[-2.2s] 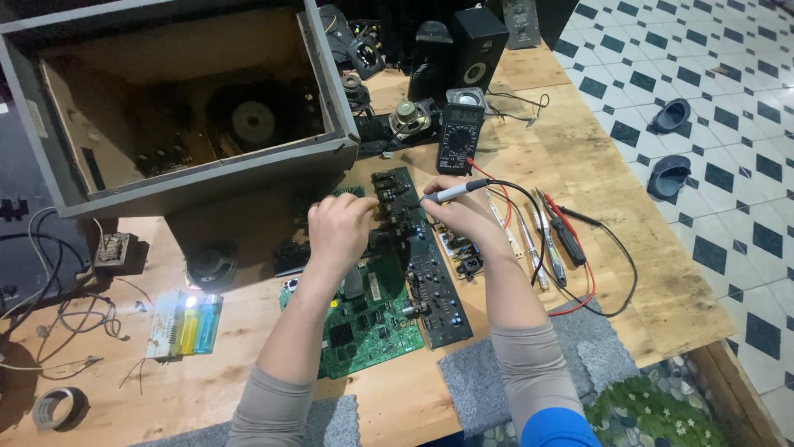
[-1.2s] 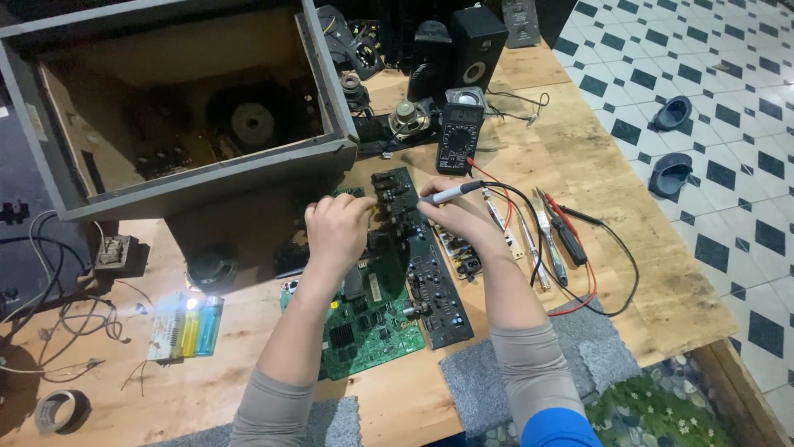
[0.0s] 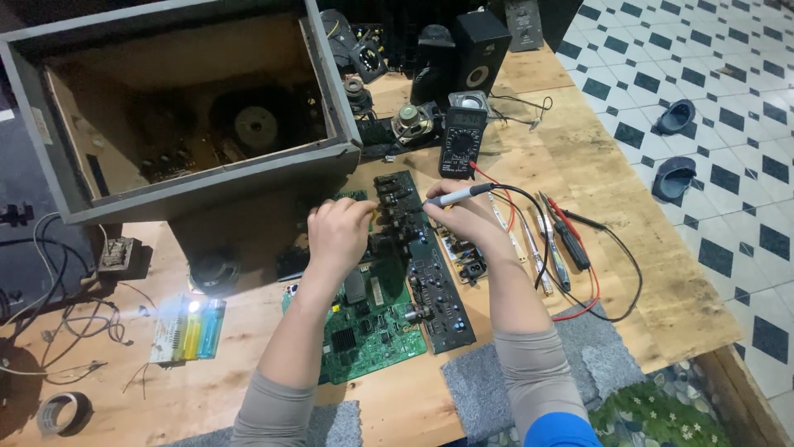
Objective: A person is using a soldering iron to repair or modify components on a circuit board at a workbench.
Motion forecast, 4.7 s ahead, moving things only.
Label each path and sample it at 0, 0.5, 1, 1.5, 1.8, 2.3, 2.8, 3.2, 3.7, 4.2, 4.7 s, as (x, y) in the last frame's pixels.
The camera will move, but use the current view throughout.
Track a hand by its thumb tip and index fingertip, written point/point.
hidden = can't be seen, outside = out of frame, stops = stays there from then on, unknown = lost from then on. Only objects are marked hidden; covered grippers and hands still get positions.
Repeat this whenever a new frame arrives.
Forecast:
grey soldering iron: (453, 196) (453, 196) (455, 195) (453, 195) (452, 194) (452, 194) (447, 196) (463, 189) (482, 187) (479, 221) (474, 231)
small yellow solder spool: (373, 215) (373, 215) (373, 215) (373, 214) (371, 214) (371, 214) (373, 216) (366, 211) (360, 236) (381, 237) (377, 237)
left hand: (370, 215)/(372, 208) (370, 215)/(372, 208) (370, 216)/(372, 208) (370, 215)/(372, 208) (371, 214)/(371, 207) (370, 214)/(370, 206) (371, 215)/(371, 208) (365, 209)/(368, 203) (355, 233)/(362, 227) (378, 235)/(382, 229) (371, 237)/(376, 229)
right hand: (425, 213)/(427, 205) (421, 214)/(426, 206) (425, 209)/(429, 203) (423, 209)/(427, 202) (423, 210)/(425, 204) (423, 209)/(424, 202) (420, 211)/(421, 200) (425, 197)/(429, 193) (448, 179)/(448, 185) (443, 218)/(448, 214) (441, 223)/(447, 216)

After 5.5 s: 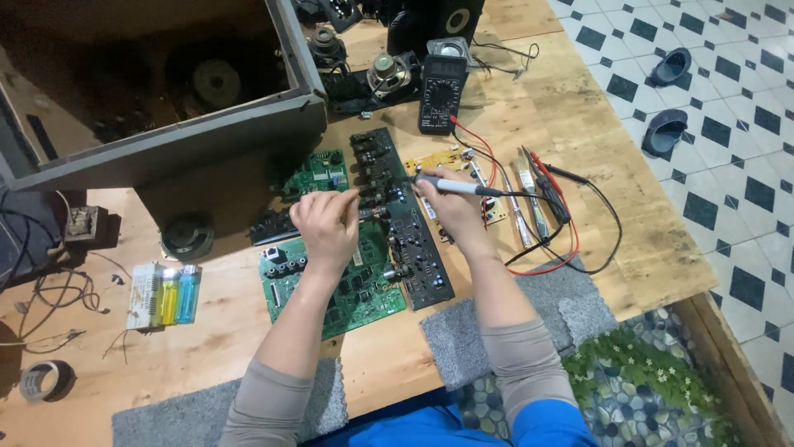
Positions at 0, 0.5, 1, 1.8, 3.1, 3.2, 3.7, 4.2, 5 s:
grey soldering iron: (452, 186) (467, 179) (446, 189) (463, 181) (459, 184) (459, 185) (449, 189) (449, 190) (455, 187)
small yellow solder spool: (356, 202) (365, 220) (357, 221) (370, 232) stops
left hand: (355, 197)/(356, 193) (370, 208)/(373, 205) (362, 207)/(364, 204) (376, 214)/(380, 211) stops
right hand: (416, 182)/(422, 173) (435, 177)/(438, 174) (411, 189)/(419, 182) (431, 181)/(437, 180) (428, 183)/(435, 182) (427, 183)/(435, 182) (419, 187)/(425, 187) stops

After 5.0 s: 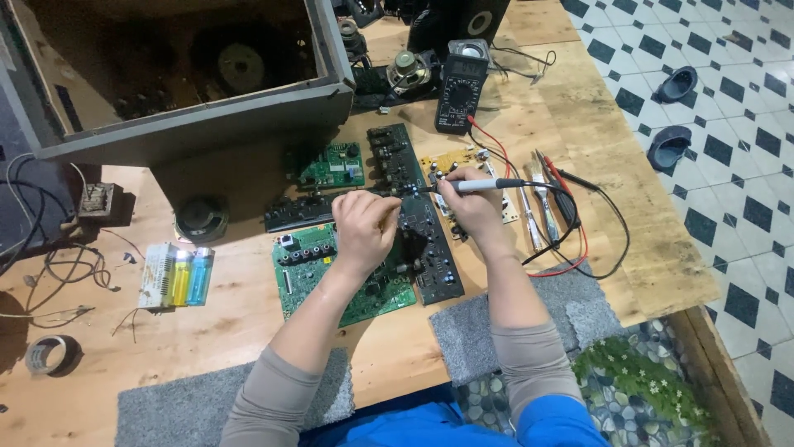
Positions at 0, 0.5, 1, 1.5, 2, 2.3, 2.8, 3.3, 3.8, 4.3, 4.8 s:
small yellow solder spool: (383, 223) (380, 218) (364, 209) (368, 210) stops
left hand: (395, 207)/(399, 203) (392, 207)/(394, 201) (375, 200)/(377, 196) (381, 202)/(381, 197) (379, 201)/(380, 198) (379, 200)/(381, 197) (386, 209)/(389, 207) stops
right hand: (440, 180)/(445, 179) (445, 180)/(447, 179) (446, 181)/(449, 179) (443, 181)/(446, 180) (445, 180)/(450, 180) (446, 182)/(451, 181) (455, 190)/(460, 193) (454, 190)/(461, 195) (454, 193)/(459, 196) (454, 195)/(459, 196) (440, 199)/(448, 201)

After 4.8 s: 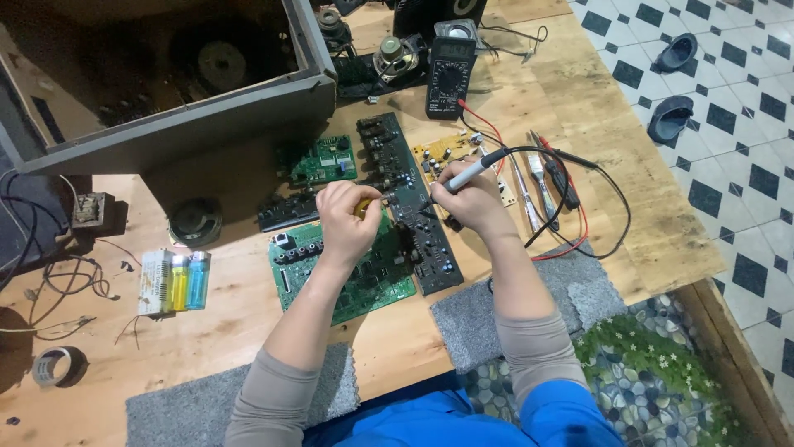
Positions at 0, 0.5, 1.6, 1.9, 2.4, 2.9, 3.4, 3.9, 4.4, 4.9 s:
grey soldering iron: (462, 178) (465, 176) (455, 182) (454, 182) (478, 175) (469, 178) (472, 177) (481, 176) (455, 185) (458, 186)
right hand: (433, 188)/(442, 189) (438, 188)/(444, 189) (428, 198)/(434, 197) (426, 200)/(433, 197) (446, 193)/(452, 192) (438, 196)/(444, 193) (442, 195)/(448, 193) (446, 193)/(450, 193) (427, 205)/(430, 203) (428, 202)/(433, 205)

